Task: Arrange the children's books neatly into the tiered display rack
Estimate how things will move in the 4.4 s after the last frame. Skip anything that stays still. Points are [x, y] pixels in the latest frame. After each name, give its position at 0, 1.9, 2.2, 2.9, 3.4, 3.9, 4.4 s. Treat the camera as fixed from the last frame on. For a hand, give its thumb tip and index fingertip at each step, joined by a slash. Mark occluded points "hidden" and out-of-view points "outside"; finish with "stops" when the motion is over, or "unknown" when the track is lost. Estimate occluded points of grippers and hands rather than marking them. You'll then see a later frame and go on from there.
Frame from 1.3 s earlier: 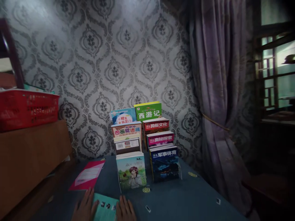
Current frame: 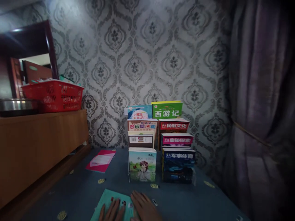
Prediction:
white and teal Journey to the West book: [113, 206] [126, 207] [129, 200] [126, 203] [123, 202] [125, 214] outside
right hand: [131, 219]/[128, 195] [143, 215]/[145, 213] [144, 214]/[138, 207] [138, 218]/[133, 211] [135, 217]/[130, 203] [137, 218]/[131, 210] outside

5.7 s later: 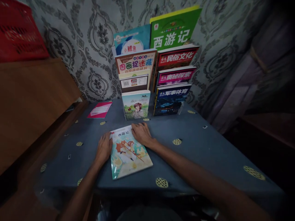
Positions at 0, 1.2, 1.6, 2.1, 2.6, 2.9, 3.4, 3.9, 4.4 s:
white and teal Journey to the West book: [129, 150] [125, 145] [126, 147] [124, 157] [120, 167] [122, 151] [126, 149] stops
left hand: [110, 138]/[112, 133] [135, 163]/[146, 163] [134, 179]/[149, 176] [136, 190]/[141, 174] [110, 200]/[120, 183] [96, 139]/[99, 134] [113, 142]/[108, 138] [112, 141]/[109, 137] [111, 142]/[105, 137]
right hand: [133, 129]/[132, 130] [135, 124]/[133, 124] [133, 129]/[131, 127] [137, 143]/[135, 139] [149, 159]/[143, 151] [137, 129]/[137, 127] [134, 131]/[135, 130] [121, 152]/[120, 139] [133, 139]/[134, 129]

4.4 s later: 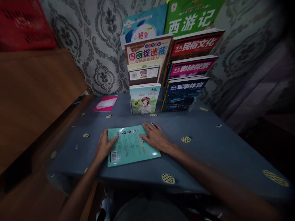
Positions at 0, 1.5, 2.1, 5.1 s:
white and teal Journey to the West book: [132, 145] [133, 148] [132, 155] [96, 35]
left hand: [117, 136]/[111, 130] [143, 186]/[137, 149] [128, 173]/[132, 163] [75, 50]/[80, 63]
right hand: [140, 135]/[141, 125] [141, 136]/[141, 128] [156, 137]/[146, 141] [126, 45]/[124, 22]

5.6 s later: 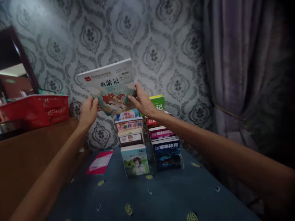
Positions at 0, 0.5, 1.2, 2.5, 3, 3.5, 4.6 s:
white and teal Journey to the West book: [111, 88] [126, 96] [128, 100] [127, 107] [127, 108] [129, 109] [130, 112]
left hand: [98, 98]/[99, 104] [117, 101]/[117, 105] [121, 107]/[119, 108] [119, 113]/[117, 113] [119, 113]/[117, 114] unknown
right hand: [129, 97]/[128, 87] [140, 101]/[140, 95] [140, 105]/[139, 102] [138, 111]/[137, 109] [139, 112]/[138, 111] [140, 115]/[140, 114] [141, 115]/[142, 114]

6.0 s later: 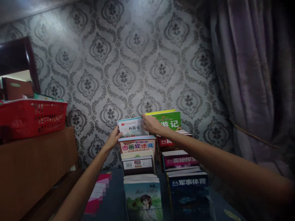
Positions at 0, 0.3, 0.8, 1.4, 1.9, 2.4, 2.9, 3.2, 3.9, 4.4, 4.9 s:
left hand: [123, 133]/[123, 127] [124, 133]/[123, 126] [127, 140]/[128, 133] [127, 143]/[129, 136] [129, 143]/[130, 135] [128, 143]/[129, 135] [128, 143]/[129, 136] [130, 143]/[131, 136] [129, 144]/[131, 137] stops
right hand: [144, 123]/[142, 120] [144, 123]/[142, 119] [161, 122]/[156, 117] [177, 121]/[170, 113] [174, 119]/[167, 113] [163, 120]/[159, 116] [164, 119]/[159, 116] [166, 118]/[159, 115] [163, 118]/[159, 114] [161, 111]/[161, 114] [161, 117]/[158, 114]

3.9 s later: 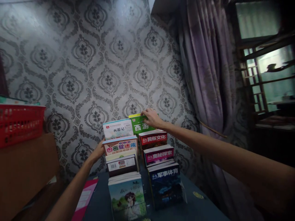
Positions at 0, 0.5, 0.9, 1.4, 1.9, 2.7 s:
right hand: [145, 119]/[141, 116] [142, 113]/[143, 115] [143, 118]/[141, 116] [141, 118]/[141, 117] stops

